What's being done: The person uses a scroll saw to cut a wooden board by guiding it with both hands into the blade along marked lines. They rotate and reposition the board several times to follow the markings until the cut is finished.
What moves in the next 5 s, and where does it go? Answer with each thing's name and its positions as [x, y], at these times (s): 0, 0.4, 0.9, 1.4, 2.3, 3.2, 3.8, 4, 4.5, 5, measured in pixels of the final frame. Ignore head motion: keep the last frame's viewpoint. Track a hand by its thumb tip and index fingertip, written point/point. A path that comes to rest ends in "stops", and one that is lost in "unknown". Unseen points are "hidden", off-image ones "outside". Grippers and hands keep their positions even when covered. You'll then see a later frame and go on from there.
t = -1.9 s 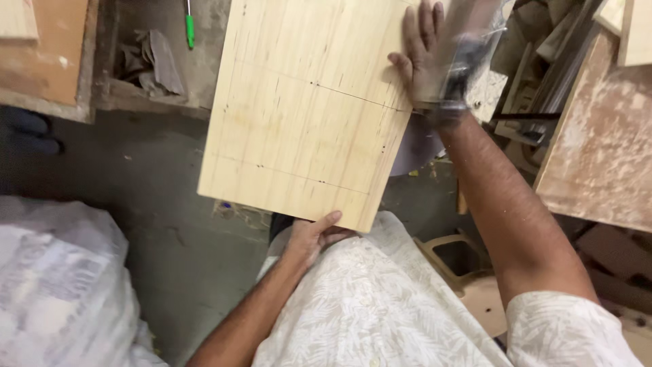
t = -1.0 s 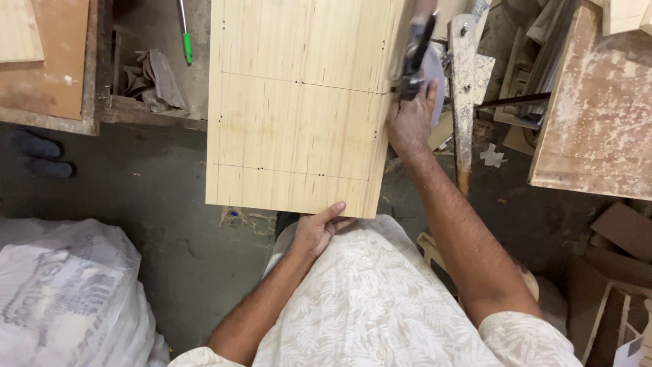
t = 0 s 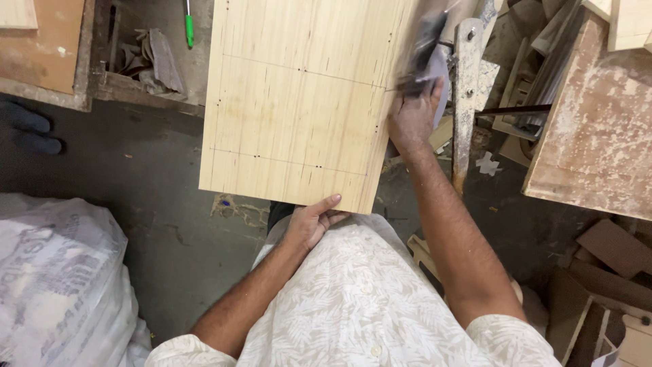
left hand: [335, 198]/[335, 186] [335, 199]/[335, 187] [336, 198]/[334, 184] [339, 197]/[338, 184] [337, 193]/[337, 180] [337, 190]/[336, 175] [339, 187]/[339, 175] stops
right hand: [399, 96]/[401, 93] [404, 93]/[405, 81] [403, 91]/[407, 80] [405, 85]/[420, 62] [410, 90]/[425, 87] [412, 93]/[439, 98] [418, 95]/[438, 70] [424, 81]/[439, 62] [428, 66]/[440, 54] [425, 64]/[443, 44]

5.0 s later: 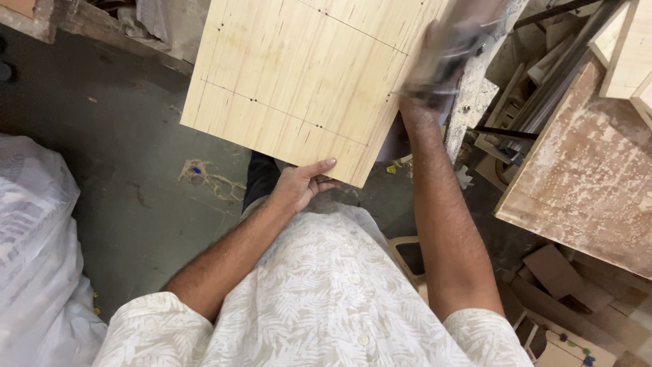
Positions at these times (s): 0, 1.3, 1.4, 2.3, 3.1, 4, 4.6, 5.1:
marked wooden board: [318, 49] [377, 17] [391, 11] [423, 11] [439, 26] [446, 99] [440, 94] [437, 92]
left hand: [329, 161]/[330, 153] [259, 52]/[255, 47] [263, 18]/[256, 14] [381, 22]/outside [392, 28]/outside [407, 25]/outside [366, 53]/[372, 14] [366, 50]/[371, 14]
right hand: [429, 56]/[451, 38] [398, 109]/[412, 95] [395, 109]/[409, 94] [418, 104]/[431, 80] [406, 130]/[431, 99] [323, 196]/[341, 154] [466, 181]/[454, 209] [476, 184]/[461, 184]

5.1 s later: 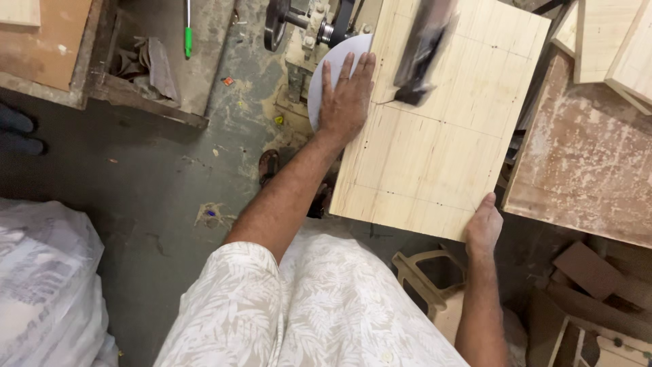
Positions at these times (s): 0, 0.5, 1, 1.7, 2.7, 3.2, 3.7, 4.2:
right hand: [491, 194]/[476, 195] [488, 197]/[473, 200] [490, 196]/[473, 204] [489, 192]/[475, 196] [494, 189]/[479, 197] [487, 191]/[470, 204] [486, 192]/[472, 197] [493, 191]/[472, 213]

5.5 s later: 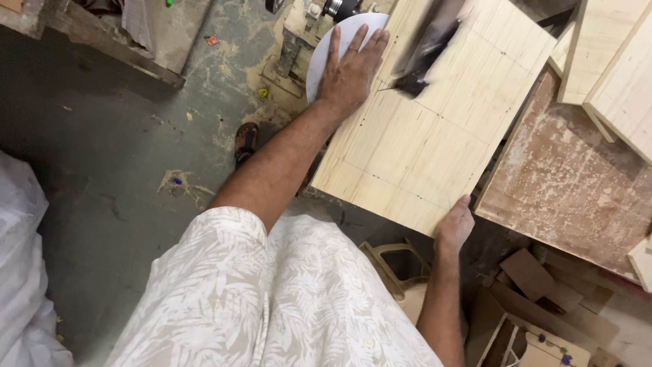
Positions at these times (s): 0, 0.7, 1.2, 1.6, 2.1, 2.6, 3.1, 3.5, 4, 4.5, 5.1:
marked wooden board: [436, 110] [438, 104] [436, 104] [439, 103] [443, 100] stops
left hand: [369, 63]/[384, 32] [368, 56]/[383, 25] [362, 57]/[384, 24] [367, 54]/[384, 22] [365, 52]/[385, 20] [369, 49]/[387, 18] [373, 47]/[389, 15] [366, 47]/[388, 14] [368, 46]/[388, 11] [366, 43]/[388, 9] [379, 45]/[386, 14]
right hand: [467, 195]/[450, 194] [471, 190]/[449, 210] [468, 190]/[452, 197] [473, 187]/[454, 195] [475, 185]/[455, 195] [480, 185]/[461, 207] [476, 185]/[455, 194] [481, 182]/[459, 206] [482, 181]/[458, 197] [481, 182]/[462, 205] [480, 178]/[457, 196]

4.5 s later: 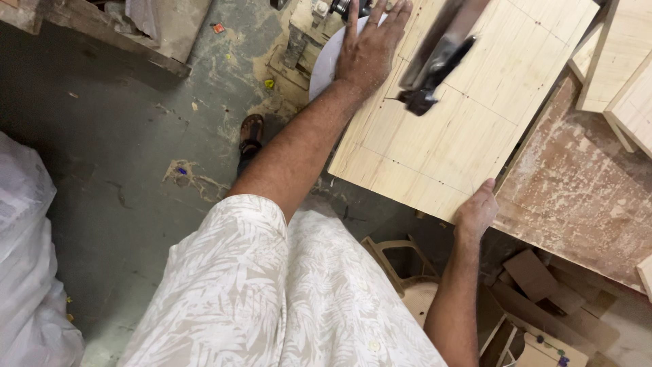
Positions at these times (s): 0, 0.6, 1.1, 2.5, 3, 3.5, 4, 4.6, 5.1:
marked wooden board: [463, 96] [461, 95] [462, 90] outside outside outside outside outside outside
saw control lever with wooden handle: hidden hidden hidden [474, 153] [458, 150] stops
left hand: [382, 36]/outside [396, 38]/[405, 5] [378, 36]/outside [394, 54]/[383, 3] [390, 65]/[387, 9] [377, 74]/[391, 28] [374, 71]/[392, 35] [371, 71]/[391, 42] [374, 89]/[418, 54]
right hand: [493, 181]/[473, 204] [493, 178]/[467, 195] [495, 175]/[476, 195] [477, 185]/[452, 174] [551, 182]/[531, 179] [610, 4]/outside outside [464, 3]/outside outside

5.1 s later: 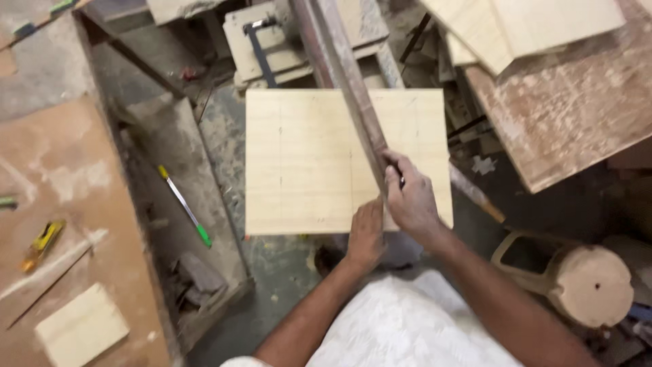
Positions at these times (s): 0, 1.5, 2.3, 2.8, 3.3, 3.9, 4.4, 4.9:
marked wooden board: [348, 160] [357, 150] [425, 146] [438, 169] [438, 177] [427, 182] stops
left hand: [375, 235]/[380, 199] [276, 200]/[289, 192] [362, 211]/[361, 194] [379, 220]/[371, 200] [365, 211]/[359, 195] [347, 213]/[350, 201] [358, 212]/[354, 199] [370, 217]/[369, 211]
right hand: [391, 165]/[389, 146] [460, 162]/[478, 147] [458, 209]/[439, 188] [467, 230]/[457, 210] [457, 239]/[449, 220] [447, 238]/[438, 224] [437, 241]/[435, 233] [430, 247]/[429, 270]

